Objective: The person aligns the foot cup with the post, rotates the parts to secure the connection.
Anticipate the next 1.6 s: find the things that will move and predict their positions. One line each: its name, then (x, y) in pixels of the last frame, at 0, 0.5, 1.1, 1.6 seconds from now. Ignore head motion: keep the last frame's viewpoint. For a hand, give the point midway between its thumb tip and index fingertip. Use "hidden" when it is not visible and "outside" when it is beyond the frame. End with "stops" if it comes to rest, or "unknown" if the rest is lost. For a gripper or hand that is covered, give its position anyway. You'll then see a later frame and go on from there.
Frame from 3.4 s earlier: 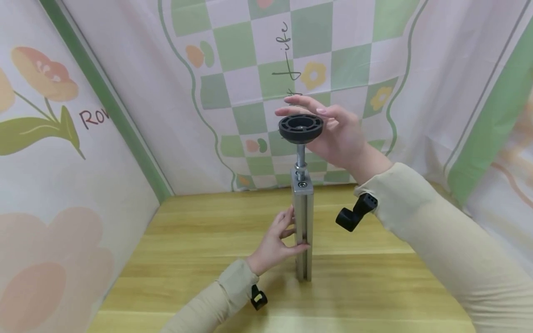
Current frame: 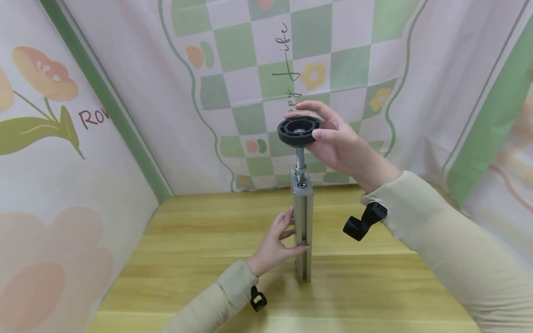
right hand: (315, 120) (313, 117) (311, 118) (311, 106)

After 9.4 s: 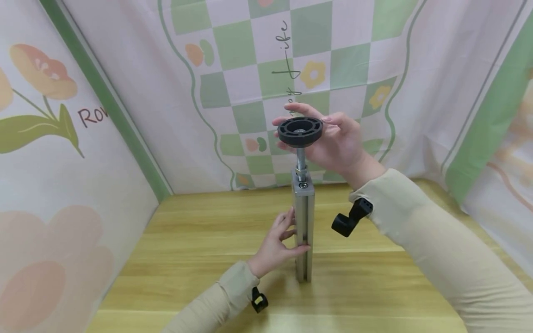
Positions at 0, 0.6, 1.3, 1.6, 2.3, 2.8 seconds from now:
right hand: (313, 116) (315, 125) (314, 130) (311, 134) (311, 109) (308, 118)

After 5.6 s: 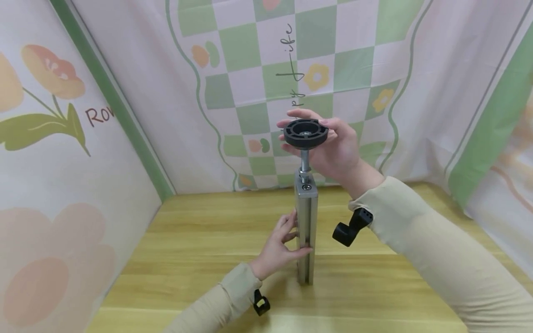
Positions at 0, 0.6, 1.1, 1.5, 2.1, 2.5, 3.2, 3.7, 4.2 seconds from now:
right hand: (311, 118) (317, 123) (320, 124) (320, 128) (312, 130) (319, 115) (316, 128) (319, 128) (315, 136)

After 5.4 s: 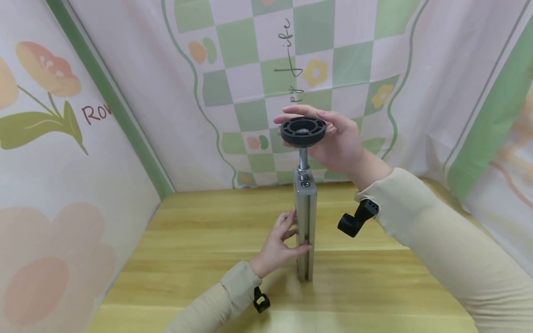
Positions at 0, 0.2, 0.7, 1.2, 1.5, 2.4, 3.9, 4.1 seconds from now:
right hand: (309, 112) (312, 117) (320, 123) (316, 126) (315, 132) (312, 118) (311, 125) (310, 116)

